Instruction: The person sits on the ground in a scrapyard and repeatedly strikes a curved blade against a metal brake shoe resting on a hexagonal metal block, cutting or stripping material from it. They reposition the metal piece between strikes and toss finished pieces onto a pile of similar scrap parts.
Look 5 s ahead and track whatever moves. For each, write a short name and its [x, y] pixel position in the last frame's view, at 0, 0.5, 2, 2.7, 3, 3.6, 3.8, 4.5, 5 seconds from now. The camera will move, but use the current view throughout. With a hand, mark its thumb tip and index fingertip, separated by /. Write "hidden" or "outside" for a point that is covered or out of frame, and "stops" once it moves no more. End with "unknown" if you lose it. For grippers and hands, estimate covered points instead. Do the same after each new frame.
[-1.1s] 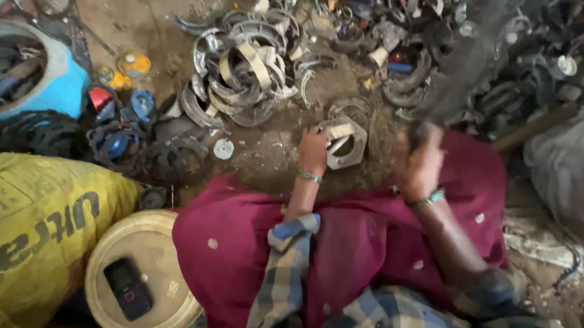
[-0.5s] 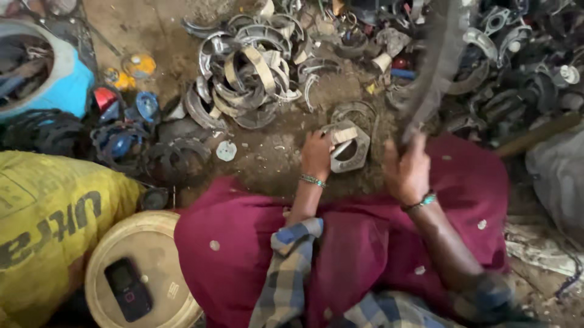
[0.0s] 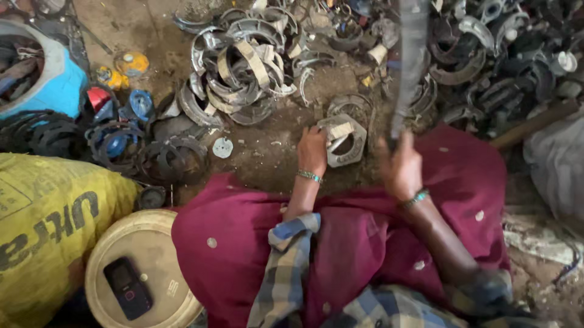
long curved metal blade: [411, 64] [393, 69] [352, 111] [400, 65] [389, 85] [352, 114] [401, 68] [516, 91] [495, 80]
right hand: [380, 145]/[392, 142] [376, 146]/[388, 145] [366, 165]/[383, 149] [381, 146]/[395, 137] [379, 152]/[393, 145] [369, 160]/[381, 147] [382, 148]/[395, 139] [393, 145]/[407, 140] [388, 147]/[400, 141]

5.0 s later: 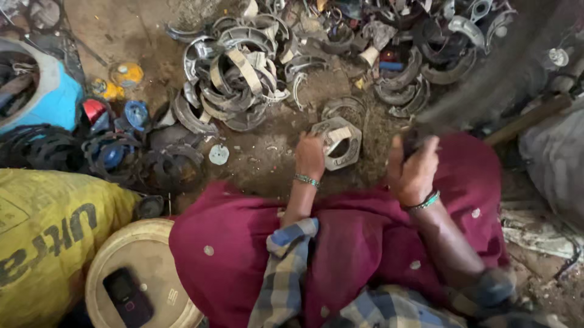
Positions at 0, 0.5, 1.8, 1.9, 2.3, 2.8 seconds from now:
long curved metal blade: [488, 77] [430, 69] [373, 89] [346, 124] [371, 104] [391, 107]
curved metal brake shoe with beige lining: [337, 136] [336, 135] [334, 134] [328, 133] [327, 127] [323, 113]
left hand: [322, 145]/[325, 136] [323, 144]/[323, 137] [317, 145]/[318, 138] [321, 148]/[317, 138] [325, 142]/[313, 130] [316, 122]/[317, 116]
right hand: [384, 147]/[397, 141] [384, 147]/[396, 144] [365, 156]/[377, 150] [359, 164]/[371, 155] [365, 150]/[374, 147] [369, 136]/[377, 133]

